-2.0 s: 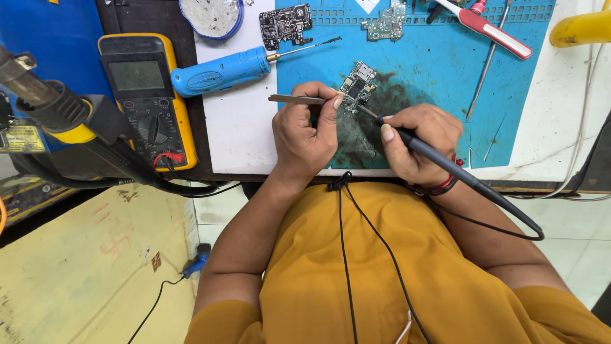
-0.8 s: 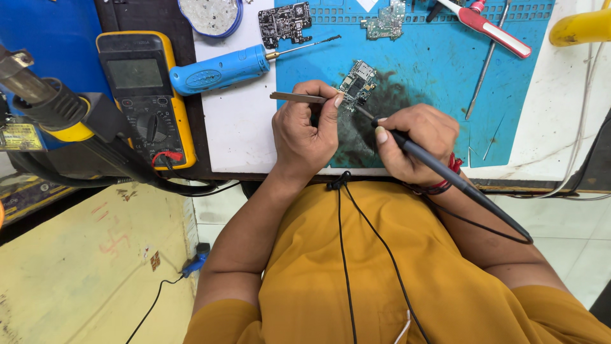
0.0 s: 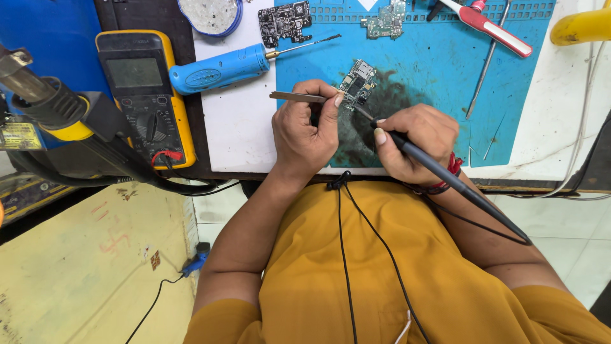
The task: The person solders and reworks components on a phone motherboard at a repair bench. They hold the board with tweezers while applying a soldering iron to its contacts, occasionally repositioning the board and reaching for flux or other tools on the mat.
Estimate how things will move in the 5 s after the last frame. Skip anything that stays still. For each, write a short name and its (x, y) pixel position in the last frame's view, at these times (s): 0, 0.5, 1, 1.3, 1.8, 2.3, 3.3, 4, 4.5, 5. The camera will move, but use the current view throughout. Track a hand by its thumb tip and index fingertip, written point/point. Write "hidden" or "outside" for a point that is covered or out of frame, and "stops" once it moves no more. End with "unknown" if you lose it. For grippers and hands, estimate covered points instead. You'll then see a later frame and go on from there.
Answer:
dark grey soldering iron: (429, 161) (430, 158) (429, 159) (429, 161) (426, 163) (413, 142) (422, 154) (415, 168) stops
right hand: (381, 127)/(388, 124) (383, 124)/(388, 122) (382, 125)/(388, 122) (382, 126)/(388, 123) (382, 126)/(388, 123) (382, 108)/(387, 93) (386, 123)/(391, 119) (377, 131)/(382, 126) stops

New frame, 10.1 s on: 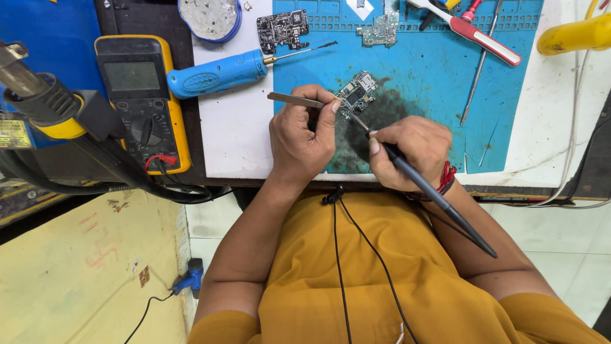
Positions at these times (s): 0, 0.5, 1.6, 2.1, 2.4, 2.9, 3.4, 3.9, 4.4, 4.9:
dark grey soldering iron: (414, 175) (414, 175) (417, 173) (416, 173) (416, 174) (417, 174) (416, 174) (421, 170) (381, 149) (423, 156)
green phone motherboard with SIM slot: (355, 94) (355, 93) (356, 93) (356, 93) (357, 94) (357, 93) (356, 94) (356, 94) (346, 99) (345, 101)
right hand: (378, 138)/(381, 134) (378, 137)/(380, 134) (379, 136)/(381, 133) (379, 136)/(382, 133) (380, 137)/(382, 134) (378, 137)/(382, 134) (378, 138)/(380, 134) (386, 131)/(389, 123) (360, 124)/(361, 97) (386, 126)/(394, 119)

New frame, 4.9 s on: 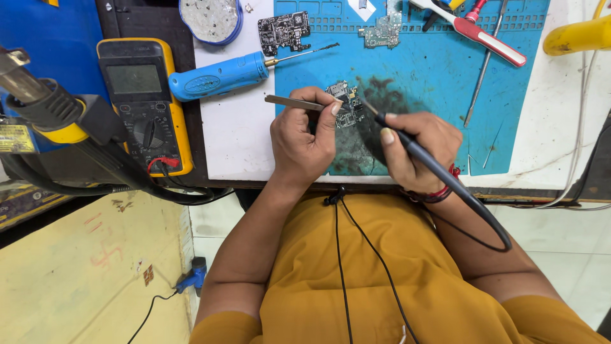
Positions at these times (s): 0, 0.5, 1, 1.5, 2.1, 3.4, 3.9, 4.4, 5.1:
right hand: (388, 128)/(395, 120) (385, 136)/(390, 135) (385, 137)/(390, 136) (384, 136)/(390, 135) (385, 136)/(391, 136) (395, 127)/(400, 130) (390, 128)/(398, 133) stops

